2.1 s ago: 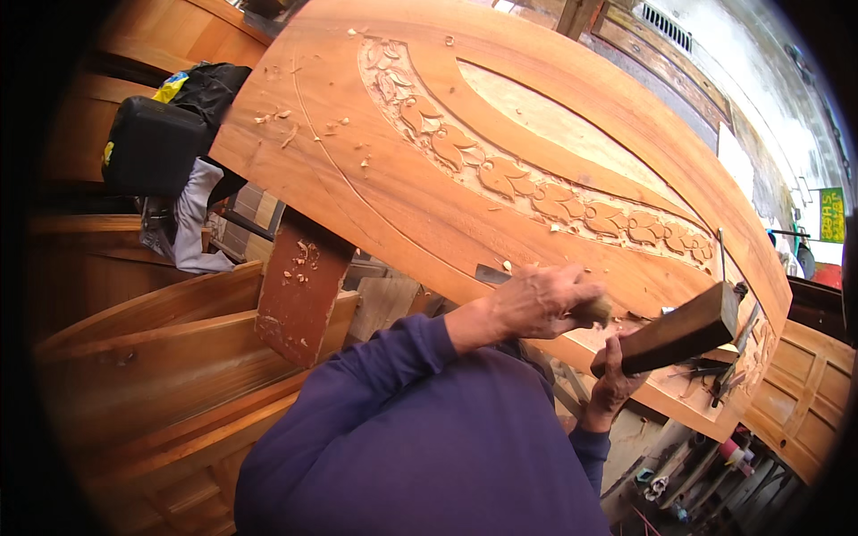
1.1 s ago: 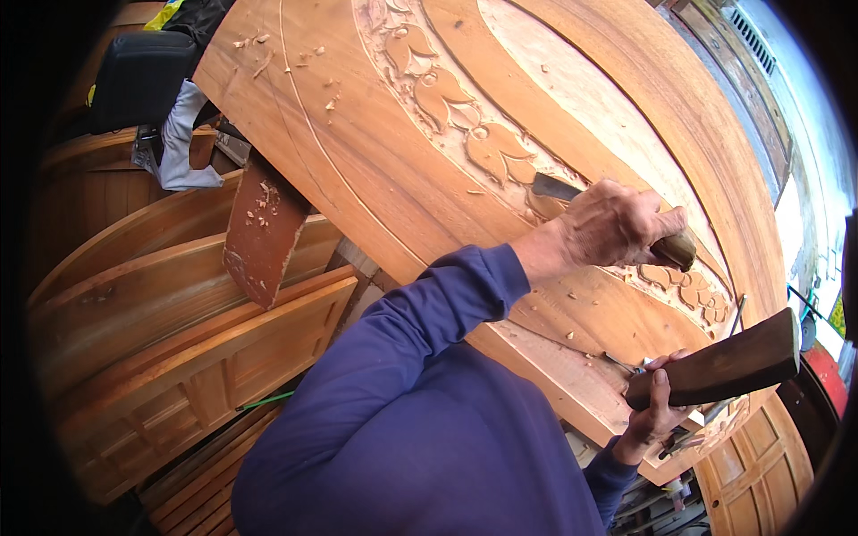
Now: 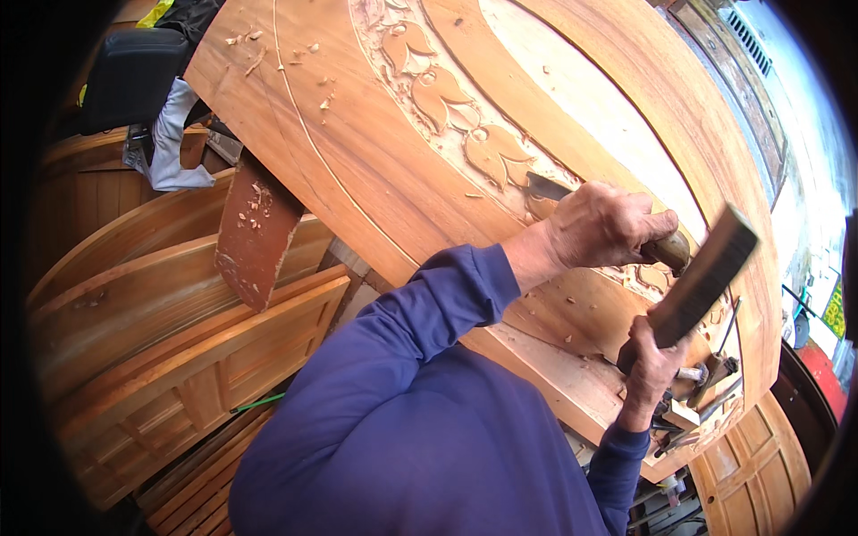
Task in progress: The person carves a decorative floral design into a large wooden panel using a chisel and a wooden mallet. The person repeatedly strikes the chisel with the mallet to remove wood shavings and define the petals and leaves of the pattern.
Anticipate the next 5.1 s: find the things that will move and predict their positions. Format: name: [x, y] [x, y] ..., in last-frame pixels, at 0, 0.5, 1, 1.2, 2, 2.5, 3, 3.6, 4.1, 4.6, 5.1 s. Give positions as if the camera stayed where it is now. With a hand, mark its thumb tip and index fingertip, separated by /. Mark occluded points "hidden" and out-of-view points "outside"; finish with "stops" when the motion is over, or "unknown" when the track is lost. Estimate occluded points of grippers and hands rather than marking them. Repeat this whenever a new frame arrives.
wide flat chisel with wooden handle: [609, 218] [605, 221] [600, 222] [597, 221] [597, 219] [602, 173] [356, 63] [603, 191] [583, 272] [583, 267] [579, 262]
dark wooden block mallet: [694, 287] [683, 284] [714, 329] [694, 288] [733, 329] [720, 213] [711, 271] [709, 335] [703, 356] [605, 407] [622, 359]
left hand: [655, 253]/[665, 225] [651, 250]/[662, 228] [652, 264]/[666, 228] [650, 260]/[660, 231] [651, 261]/[669, 220] [661, 195]/[656, 144] [451, 46]/[432, 21] [659, 215]/[666, 180] [628, 298]/[635, 283] [606, 300]/[601, 293] [604, 289]/[605, 287]
right hand: [647, 319]/[664, 306] [637, 315]/[662, 303] [645, 323]/[677, 311] [633, 319]/[656, 306] [671, 334]/[699, 317] [670, 284]/[714, 246] [642, 315]/[680, 293] [660, 352]/[679, 338] [631, 371]/[671, 357] [544, 403]/[576, 402] [557, 363]/[602, 362]

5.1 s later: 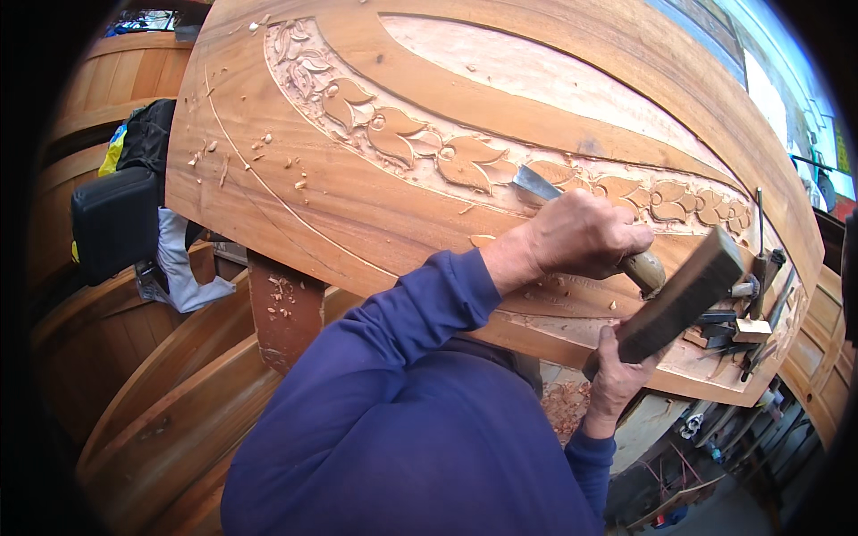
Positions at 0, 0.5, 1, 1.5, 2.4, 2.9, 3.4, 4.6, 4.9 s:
wide flat chisel with wooden handle: [590, 229] [592, 220] [595, 225] [598, 227] [590, 217] [592, 216] [584, 223] [565, 231] [551, 241]
dark wooden block mallet: [670, 303] [692, 335] [718, 326] [731, 327] [714, 309] [677, 281] [680, 341] [653, 325] [630, 345]
left hand: [624, 244]/[624, 242] [628, 237]/[626, 236] [635, 245]/[631, 243] [639, 243]/[635, 242] [628, 231]/[633, 228] [627, 232]/[631, 226] [627, 238]/[621, 229] [600, 263]/[596, 247] [573, 280]/[573, 264]
right hand: [611, 333]/[654, 314] [635, 333]/[663, 320] [664, 328]/[684, 313] [678, 330]/[701, 312] [646, 320]/[679, 307] [613, 316]/[674, 296] [617, 337]/[647, 328] [588, 337]/[624, 329] [555, 347]/[604, 351]

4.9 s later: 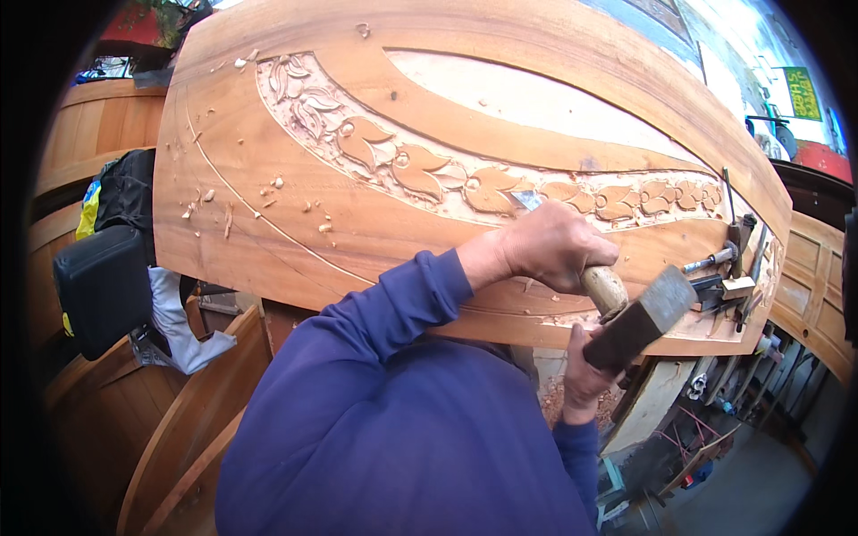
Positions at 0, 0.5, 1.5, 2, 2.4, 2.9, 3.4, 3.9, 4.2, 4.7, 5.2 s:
wide flat chisel with wooden handle: [570, 249] [584, 271] [594, 226] [590, 230] [594, 234] [590, 235] [582, 235] [578, 240] [575, 246] [568, 249] [550, 258]
dark wooden block mallet: [641, 322] [655, 349] [674, 269] [665, 288] [699, 315] [694, 305] [660, 292] [654, 297] [640, 311] [702, 366] [619, 366]
left hand: [593, 279]/[592, 266] [614, 287]/[606, 281] [627, 236]/[621, 231] [621, 242]/[614, 236] [627, 242]/[619, 236] [619, 248]/[612, 240] [616, 250]/[605, 239] [608, 259]/[597, 246] [600, 266]/[591, 253] [592, 271]/[583, 256] [560, 290]/[559, 271]
right hand: [579, 337]/[620, 331] [597, 351]/[626, 347] [627, 306]/[653, 288] [610, 312]/[646, 293] [642, 317]/[664, 306] [628, 313]/[658, 298] [603, 318]/[635, 303] [604, 316]/[639, 303] [592, 323]/[630, 314] [647, 343]/[676, 334] [577, 346]/[626, 335]

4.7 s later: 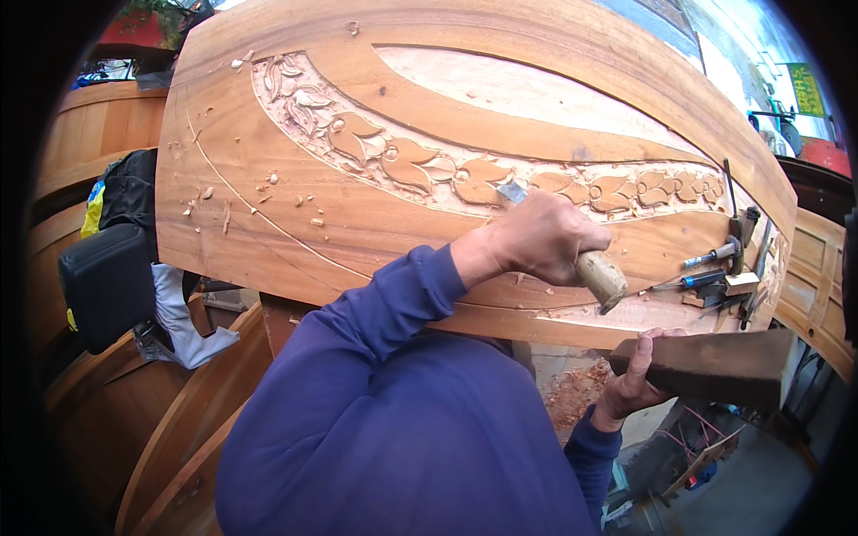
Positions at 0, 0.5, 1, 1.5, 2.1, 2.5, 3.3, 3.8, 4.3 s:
wide flat chisel with wooden handle: [563, 241] [544, 251] [464, 252] [591, 262] [596, 195] [595, 189] [587, 184] [585, 177] [575, 159]
dark wooden block mallet: [704, 366] [615, 363] [608, 375] [656, 367] [735, 268] [711, 223] [688, 185] [698, 169] [679, 126]
left hand: [588, 264]/[578, 249] [554, 284]/[552, 264] [500, 277]/[487, 267] [638, 305]/[628, 269] [657, 218]/[635, 174] [657, 210]/[633, 167] [652, 205]/[624, 164] [652, 197]/[620, 152] [640, 167]/[601, 129]
right hand: [646, 340]/[676, 331] [574, 342]/[624, 332] [566, 349]/[610, 345] [600, 359]/[630, 352] [684, 282]/[709, 264] [659, 253]/[686, 226] [655, 236]/[687, 202] [666, 223]/[702, 187] [665, 207]/[690, 154]

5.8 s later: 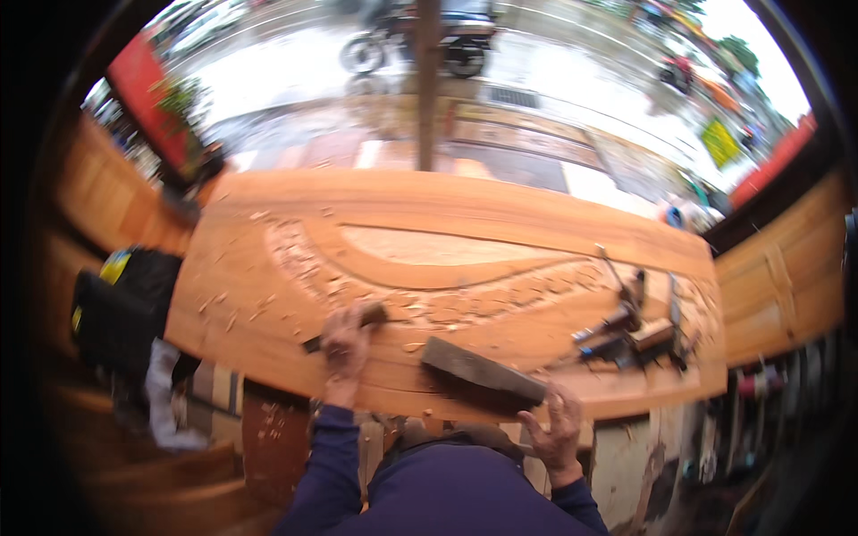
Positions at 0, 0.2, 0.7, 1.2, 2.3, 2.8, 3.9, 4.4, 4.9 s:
wide flat chisel with wooden handle: [345, 328] [339, 331] [335, 328] [334, 322] [336, 325] [334, 339] [560, 307] [573, 314] [573, 314]
dark wooden block mallet: [483, 373] [478, 372] [478, 372] [478, 372] [478, 372] [472, 374] [631, 377] [633, 383] [633, 375]
narrow metal-shanked carving gouge: [603, 326] [603, 326] [603, 326] [603, 326] [603, 326] [603, 326] [603, 326] [614, 320] [488, 331]
left hand: [369, 325]/[356, 299] [367, 326]/[341, 298] [360, 324]/[340, 299] [358, 317]/[342, 301] [358, 314]/[340, 302] [364, 325]/[344, 308] [581, 311]/[578, 281] [619, 323]/[621, 312] [505, 333]/[499, 301]
right hand: [522, 415]/[548, 385] [516, 450]/[547, 428] [497, 511]/[514, 504] [506, 495]/[517, 489] [519, 457]/[524, 445] [497, 402]/[500, 362] [615, 385]/[615, 379] [616, 390]/[613, 382] [621, 381]/[619, 374]

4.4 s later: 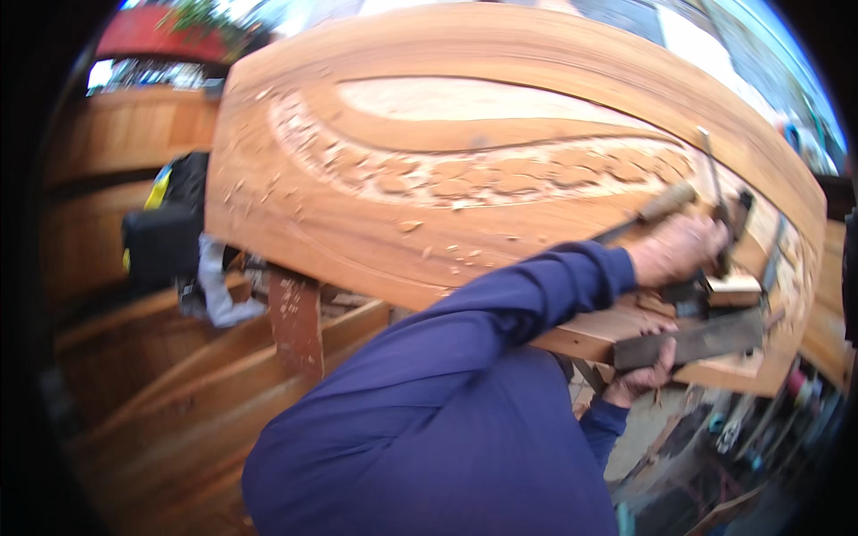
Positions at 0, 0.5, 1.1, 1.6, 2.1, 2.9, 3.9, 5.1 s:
dark wooden block mallet: [690, 342] [693, 335] [584, 300] [575, 295] [587, 238] [322, 123] hidden [481, 130]
narrow metal-shanked carving gouge: [697, 247] [473, 235] [367, 155] [372, 151] [370, 167] [385, 143] [384, 160] [405, 130]
left hand: [703, 255]/[710, 239] [489, 246]/[499, 190] [356, 123]/[360, 110] [361, 104]/[366, 127] [346, 132]/[367, 157] [406, 123]/[407, 133] [408, 131]/[407, 152] [447, 112]/[433, 137]
right hand: [668, 341]/[672, 324] [676, 335]/[680, 320] [536, 321]/[581, 298] [520, 320]/[572, 299] [515, 294]/[573, 262] [403, 85]/[312, 79] unknown

